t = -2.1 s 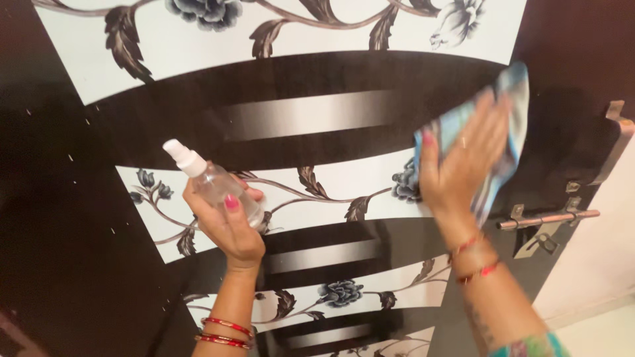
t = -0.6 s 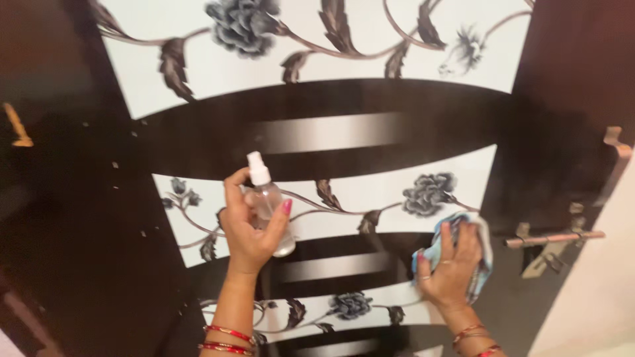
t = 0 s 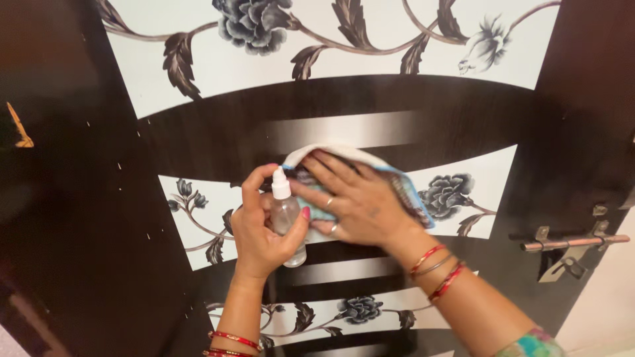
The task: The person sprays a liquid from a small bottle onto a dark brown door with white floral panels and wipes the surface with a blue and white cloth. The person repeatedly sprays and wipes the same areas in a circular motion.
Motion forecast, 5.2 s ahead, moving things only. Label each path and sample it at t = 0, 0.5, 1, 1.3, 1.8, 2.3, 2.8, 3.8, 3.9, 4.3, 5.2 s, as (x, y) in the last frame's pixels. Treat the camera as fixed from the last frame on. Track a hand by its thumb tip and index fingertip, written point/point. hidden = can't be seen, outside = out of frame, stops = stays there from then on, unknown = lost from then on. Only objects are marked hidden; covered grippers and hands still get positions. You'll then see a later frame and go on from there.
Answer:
small clear spray bottle: (287, 216) (287, 218) (288, 219) (286, 219) (288, 219) (289, 218) (281, 219) (230, 241) (220, 239) (263, 224) (285, 234)
blue and white checked cloth: (355, 186) (429, 204) (420, 111) (499, 203) (450, 141) (423, 284) (370, 241) (312, 118) (286, 155) (336, 235) (447, 122)
left hand: (301, 208)/(269, 166) (303, 213)/(270, 163) (302, 213)/(274, 169) (301, 214)/(266, 166) (302, 214)/(266, 165) (302, 215)/(269, 165) (294, 214)/(257, 165) (249, 230)/(185, 195) (241, 228)/(173, 197) (273, 208)/(242, 168) (289, 216)/(273, 184)
right hand: (312, 215)/(294, 169) (382, 210)/(400, 169) (362, 138)/(372, 77) (449, 195)/(493, 162) (399, 163)/(415, 116) (397, 307)/(372, 282) (338, 276)/(312, 243) (257, 169)/(246, 108) (246, 196)/(228, 147) (318, 261)/(290, 236) (386, 156)/(393, 105)

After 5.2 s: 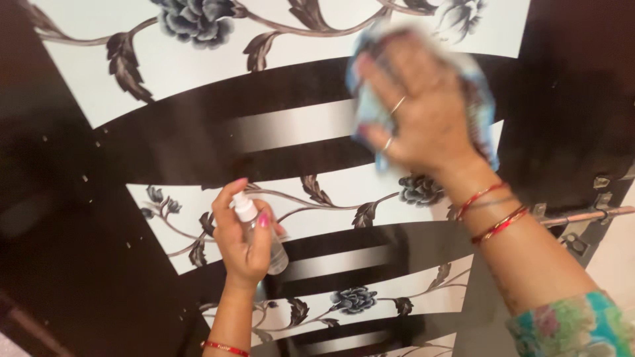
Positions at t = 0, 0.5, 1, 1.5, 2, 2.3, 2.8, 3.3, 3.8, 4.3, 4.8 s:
small clear spray bottle: (260, 232) (262, 229) (261, 230) (262, 231) (257, 230) (255, 231) (317, 265) (357, 245) (393, 243) (455, 237) (448, 217)
blue and white checked cloth: (425, 97) (408, 257) (485, 188) (468, 257) (359, 231) (426, 258) (387, 213) (359, 199) (376, 228) (258, 167) (310, 223)
left hand: (263, 212)/(243, 180) (270, 215)/(244, 182) (270, 216)/(241, 187) (270, 215)/(244, 183) (266, 216)/(240, 184) (267, 216)/(239, 185) (331, 247)/(321, 229) (368, 233)/(342, 190) (397, 250)/(363, 185) (264, 137)/(180, 116) (339, 223)/(321, 167)
right hand: (364, 139)/(363, 84) (387, 288)/(351, 259) (441, 184)/(483, 147) (429, 248)/(466, 220) (323, 259)/(316, 217) (390, 275)/(385, 246) (335, 227)/(355, 179) (371, 229)/(357, 193) (388, 252)/(397, 214) (434, 230)/(479, 182) (426, 208)/(456, 166)

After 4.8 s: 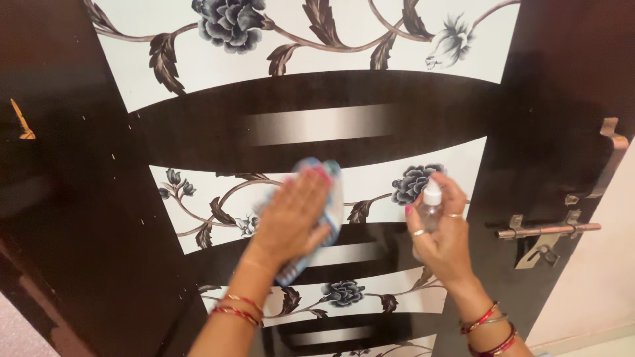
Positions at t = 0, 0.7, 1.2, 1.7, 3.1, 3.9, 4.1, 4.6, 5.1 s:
small clear spray bottle: (430, 218) (427, 158) (430, 165) (429, 172) (431, 181) (430, 179) (426, 182) (380, 203) (286, 181)
blue and white checked cloth: (310, 216) (284, 219) (335, 243) (231, 208) (249, 158) (226, 185) (305, 196) (349, 189) (359, 176)
left hand: (335, 219)/(324, 167) (307, 229)/(304, 183) (342, 263)/(362, 221) (262, 214)/(217, 172) (285, 160)/(234, 111) (260, 186)/(231, 144) (323, 189)/(308, 149) (391, 222)/(369, 179) (298, 175)/(287, 157)
right hand: (412, 210)/(438, 175) (406, 157)/(450, 125) (402, 167)/(432, 144) (403, 172)/(435, 154) (404, 180)/(438, 159) (405, 181)/(434, 160) (401, 181)/(426, 164) (362, 206)/(379, 186) (348, 203)/(355, 155)

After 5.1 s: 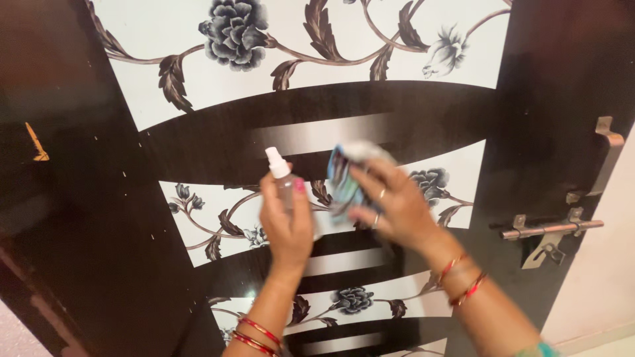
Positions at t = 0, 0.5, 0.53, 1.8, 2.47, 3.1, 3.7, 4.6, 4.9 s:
small clear spray bottle: (289, 190) (263, 206) (264, 206) (264, 211) (252, 203) (255, 212) (255, 212) (234, 237) (239, 248)
blue and white checked cloth: (361, 182) (330, 264) (335, 265) (453, 222) (310, 211) (243, 144) (428, 232) (301, 214) (269, 131)
left hand: (301, 185)/(289, 167) (277, 200)/(264, 183) (280, 202)/(264, 185) (273, 212)/(265, 189) (260, 203)/(255, 187) (263, 209)/(255, 193) (266, 207)/(257, 194) (240, 225)/(213, 180) (252, 234)/(226, 200)
right hand: (351, 210)/(356, 163) (325, 271)/(311, 252) (326, 279)/(311, 262) (421, 233)/(459, 206) (303, 235)/(299, 204) (246, 177)/(231, 143) (406, 246)/(426, 221) (301, 237)/(289, 214) (259, 164)/(253, 122)

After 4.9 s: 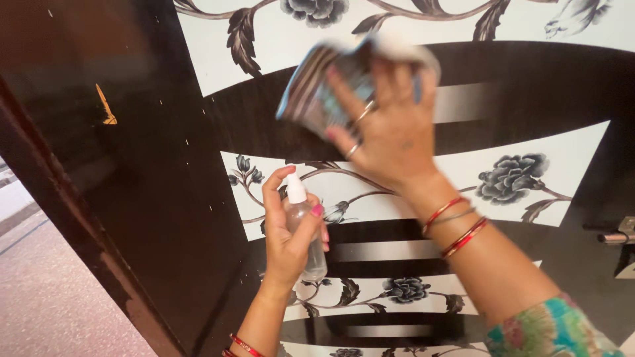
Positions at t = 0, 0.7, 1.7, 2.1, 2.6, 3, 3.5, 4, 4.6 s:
small clear spray bottle: (304, 224) (298, 228) (312, 199) (310, 199) (316, 205) (375, 215) (416, 208) (483, 225) (559, 149)
blue and white checked cloth: (349, 94) (305, 233) (450, 180) (501, 252) (542, 70) (378, 171) (389, 194) (341, 142) (328, 143)
left hand: (318, 210)/(292, 170) (316, 213)/(288, 189) (326, 188)/(323, 174) (326, 188)/(321, 175) (328, 193)/(326, 185) (380, 203)/(384, 193) (417, 200)/(406, 163) (379, 145)/(337, 89) (379, 151)/(340, 90)
right hand: (331, 133)/(334, 82) (293, 250)/(296, 240) (445, 205)/(451, 184) (471, 260)/(508, 235) (469, 115)/(508, 93) (388, 193)/(398, 163) (408, 233)/(429, 171) (460, 223)/(486, 167) (536, 129)/(576, 100)

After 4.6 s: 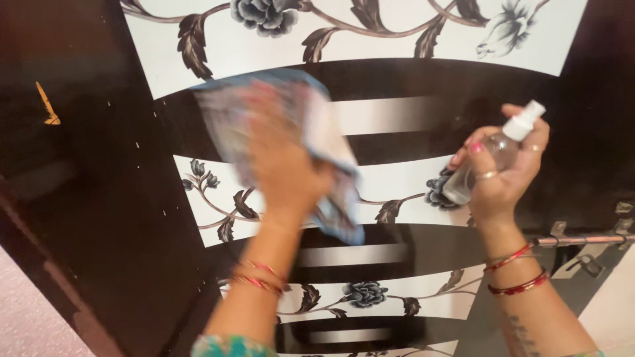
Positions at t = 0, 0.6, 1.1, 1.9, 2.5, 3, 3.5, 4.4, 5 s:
small clear spray bottle: (493, 155) (488, 158) (486, 163) (485, 164) (478, 165) (474, 162) (485, 162) (470, 162) (469, 167)
blue and white checked cloth: (286, 149) (213, 128) (309, 211) (265, 203) (231, 160) (335, 280) (322, 134) (369, 166) (258, 102)
left hand: (337, 157)/(295, 98) (263, 144)/(223, 89) (335, 230)/(350, 196) (279, 219)/(281, 188) (271, 164)/(232, 116) (350, 294)/(367, 263) (362, 148)/(338, 99) (389, 187)/(390, 129) (306, 111)/(264, 55)
right hand: (474, 137)/(505, 111) (467, 145)/(501, 125) (467, 154)/(531, 120) (463, 156)/(526, 124) (454, 160)/(490, 123) (455, 162)/(478, 120) (461, 158)/(501, 116) (459, 152)/(492, 112) (458, 155)/(485, 129)

